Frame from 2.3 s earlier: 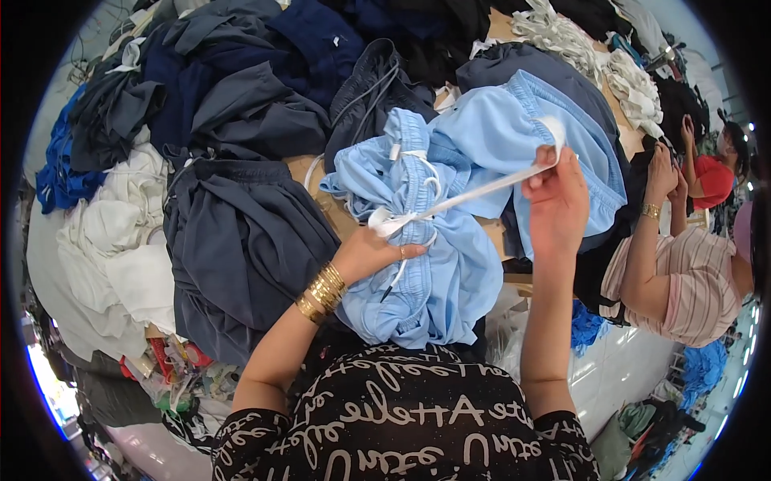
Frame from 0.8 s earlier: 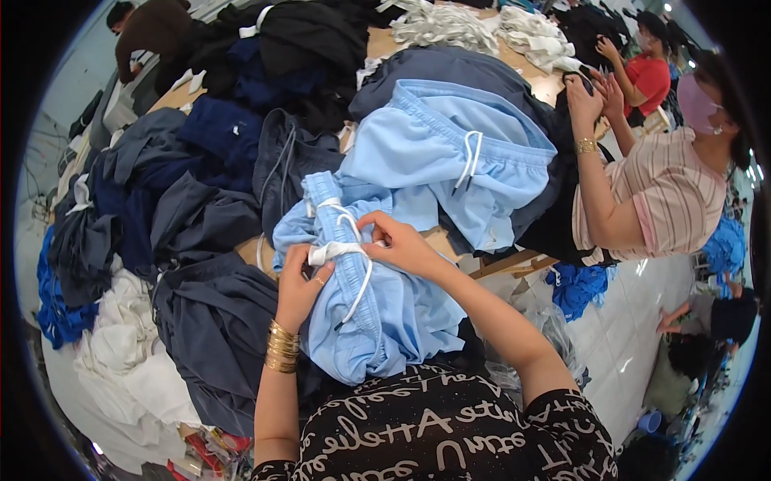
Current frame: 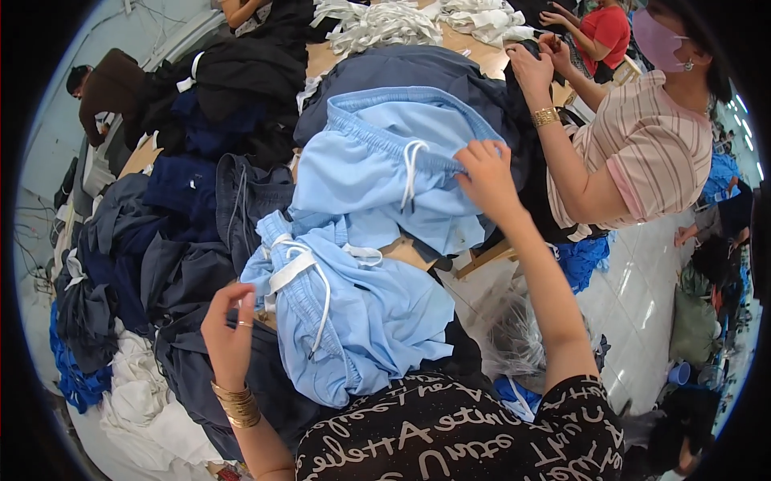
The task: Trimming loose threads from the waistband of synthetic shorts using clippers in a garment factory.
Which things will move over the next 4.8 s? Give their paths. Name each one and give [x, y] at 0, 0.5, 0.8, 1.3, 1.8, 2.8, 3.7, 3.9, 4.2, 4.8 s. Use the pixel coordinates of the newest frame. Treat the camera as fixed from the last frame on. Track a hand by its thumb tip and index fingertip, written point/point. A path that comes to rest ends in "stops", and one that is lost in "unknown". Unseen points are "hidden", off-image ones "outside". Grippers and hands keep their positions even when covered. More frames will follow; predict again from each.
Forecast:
light blue drawstring shorts: [392, 162] [388, 174] [389, 182] [389, 186] [391, 188] [389, 195] [404, 199] [399, 197] [398, 185] [380, 188]
left hand: [252, 299]/[249, 290] [421, 194]/[429, 206] [393, 214]/[400, 211] [385, 231]/[392, 230] [374, 207]/[360, 203] [308, 197]/[318, 181] [369, 197]/[369, 172] [354, 172]/[362, 154] [379, 175]/[382, 150] [473, 184]/[413, 100]
right hand: [462, 176]/[460, 156] [454, 225]/[447, 212] [456, 233]/[468, 207] [451, 227]/[454, 222] [445, 225]/[449, 220] [435, 118]/[429, 116] [449, 164]/[447, 155] [421, 196]/[411, 180] [405, 197]/[424, 164] [457, 146]/[467, 139]

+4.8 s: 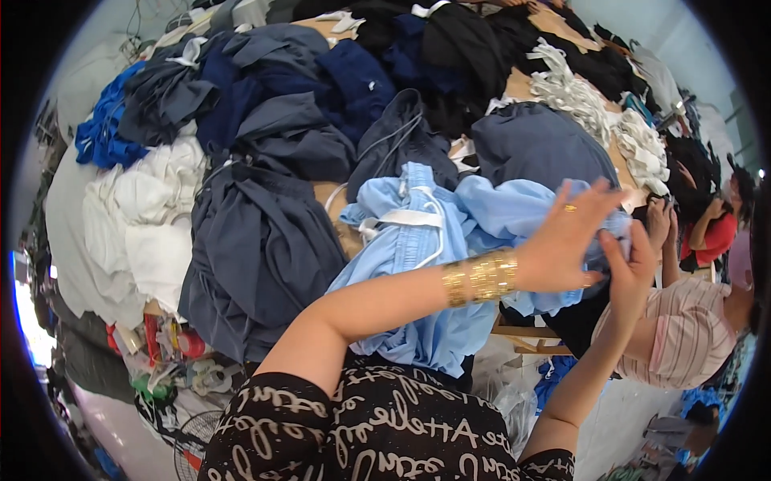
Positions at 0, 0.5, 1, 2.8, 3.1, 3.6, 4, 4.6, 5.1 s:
light blue drawstring shorts: [530, 216] [539, 251] [505, 231] [539, 290] [514, 274] [514, 277] [522, 283] [512, 286] [524, 282]
left hand: [599, 262]/[616, 189] [606, 253]/[608, 233] [515, 225]/[505, 237] [544, 347]/[556, 326] [532, 253]/[523, 252] [522, 264]/[527, 259] [535, 289]/[544, 272] [532, 279]/[528, 273] [516, 317]/[527, 296]
right hand: [608, 233]/[615, 234] [621, 223]/[635, 203] [345, 191]/[345, 186] [524, 189]/[521, 195] [582, 247]/[576, 251] [528, 287]/[532, 281] [546, 258]/[539, 262] [536, 314]/[540, 314] [552, 285]/[549, 287]

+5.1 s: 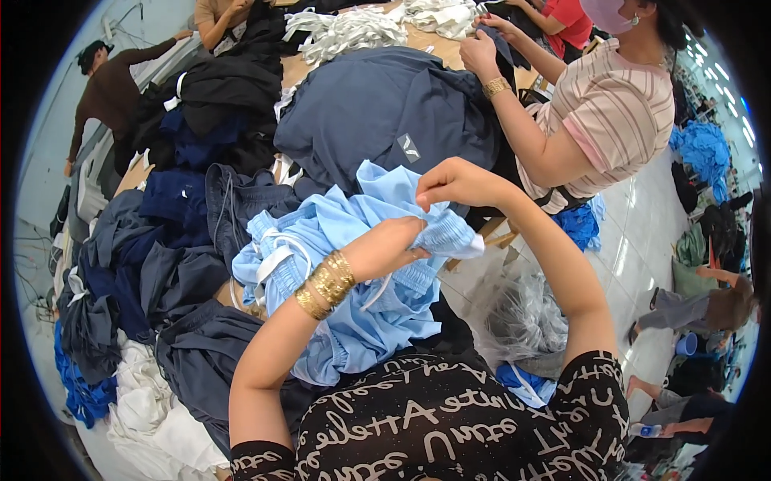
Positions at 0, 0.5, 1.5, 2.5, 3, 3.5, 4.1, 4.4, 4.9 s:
light blue drawstring shorts: [404, 222] [397, 237] [400, 239] [402, 241] [404, 242] [403, 251] [400, 248] [402, 250] [404, 241]
left hand: [423, 255]/[419, 229] [401, 222]/[387, 199] [394, 222]/[391, 217] [392, 223]/[396, 232] [394, 233]/[394, 243] [401, 242]/[396, 237] [395, 232]/[400, 241] [396, 231]/[399, 237] [394, 238]/[394, 242]
right hand: [425, 203]/[426, 206] [411, 230]/[413, 225] [404, 195]/[409, 197] [413, 198]/[411, 181] [405, 236]/[400, 233] [413, 239]/[411, 235] [410, 238]/[409, 232] [409, 238]/[411, 233] [440, 195]/[440, 211]

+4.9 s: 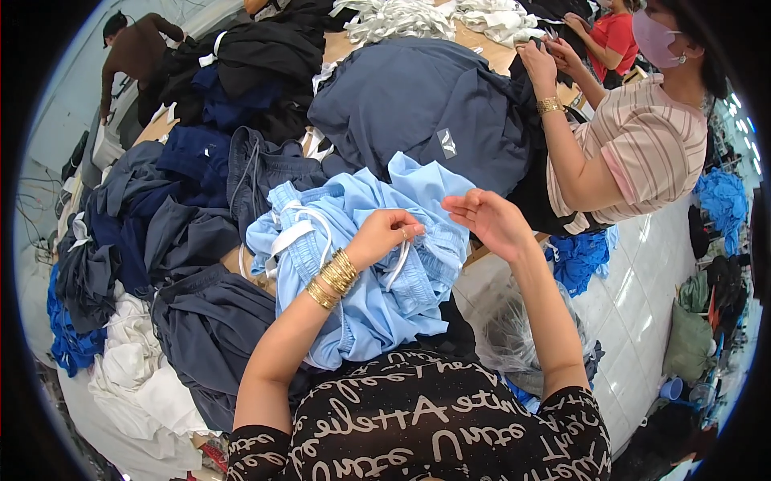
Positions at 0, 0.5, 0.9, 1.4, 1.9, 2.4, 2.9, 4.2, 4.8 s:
left hand: [419, 229]/[418, 233] [423, 234]/[420, 236] [413, 224]/[410, 232] [426, 229]/[425, 231] [423, 228]/[422, 232] [425, 233]/[421, 228] [428, 223]/[431, 226] [431, 226]/[430, 229] [443, 238]/[441, 209]
right hand: [474, 195]/[472, 210] [445, 222]/[447, 227] [460, 220]/[459, 221] [432, 207]/[432, 209] [438, 232]/[439, 228] [440, 236]/[441, 229] [442, 228]/[445, 221] [450, 230]/[455, 223] [455, 226]/[462, 220]

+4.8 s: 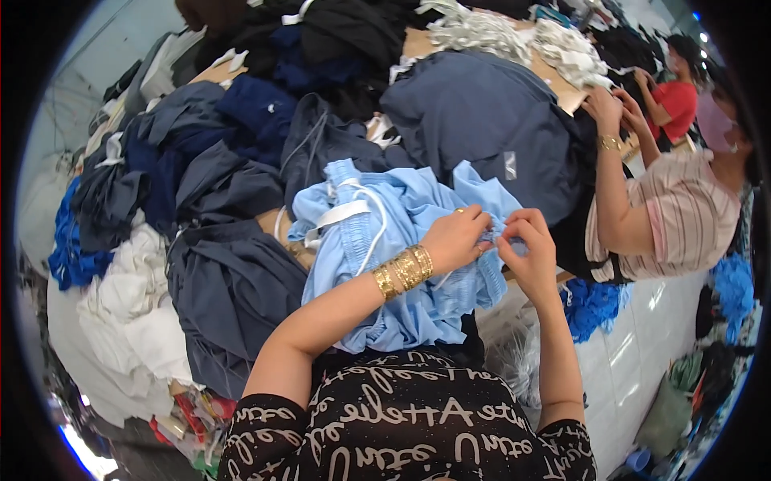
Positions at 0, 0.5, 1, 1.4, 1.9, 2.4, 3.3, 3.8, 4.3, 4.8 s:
white fabric tie strip: [341, 213] [341, 213] [339, 218] [307, 233] [340, 247] [471, 230] [402, 286] [365, 314] [385, 300] [399, 283]
light blue drawstring shorts: [476, 234] [491, 220] [534, 251] [377, 277] [367, 283] stops
left hand: [486, 252]/[492, 224] [509, 252]/[511, 202] [325, 238]/[319, 226] [318, 238]/[325, 224] [334, 248]/[341, 236] [294, 283]/[311, 302] [423, 299]/[436, 291] [390, 269]/[376, 269] [387, 245]/[381, 244] [372, 286]/[375, 265]
right hand: [504, 243]/[512, 239] [501, 279]/[518, 231] [514, 198]/[501, 173] [339, 226]/[351, 193] [445, 242]/[453, 242] [474, 243]/[468, 233] [384, 300]/[380, 277] [369, 304]/[356, 292] [376, 294]/[373, 280] [389, 280]/[396, 279]

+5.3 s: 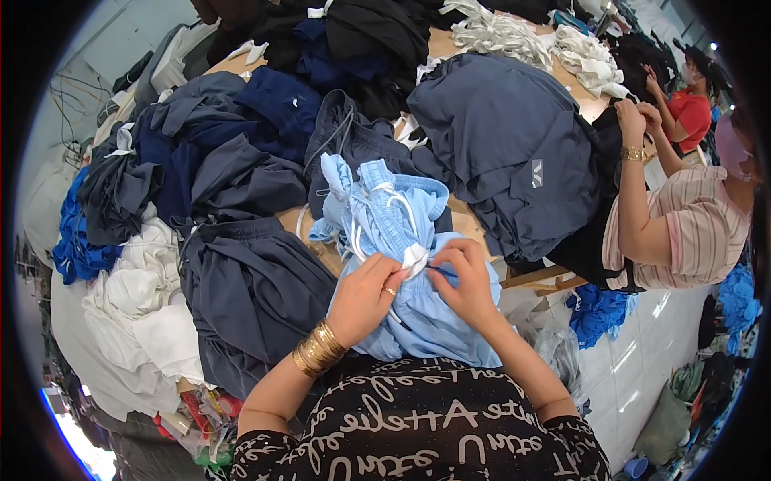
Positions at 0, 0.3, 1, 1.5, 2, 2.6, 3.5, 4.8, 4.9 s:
white fabric tie strip: [414, 259] [424, 249] [429, 280] [416, 266] [413, 265] [399, 274] [395, 246] [408, 231] [410, 233]
bundle of light blue shorts: [401, 222] [401, 222] [400, 228] [405, 231] [406, 234] [395, 233] [389, 236] stops
left hand: [403, 277]/[397, 274] [409, 267]/[409, 269] [408, 284]/[402, 280] [356, 238]/[361, 253] [382, 267]/[369, 266] [387, 270]/[386, 272] [396, 269]/[410, 279] [405, 276]/[403, 265] [406, 278]/[404, 266]
right hand: [435, 273]/[439, 260] [434, 274]/[424, 264] [436, 293]/[455, 292] [487, 231]/[482, 256] [443, 278]/[466, 288] [375, 349]/[394, 339] [424, 225]/[424, 211] [420, 272]/[419, 264] [423, 267]/[420, 260]

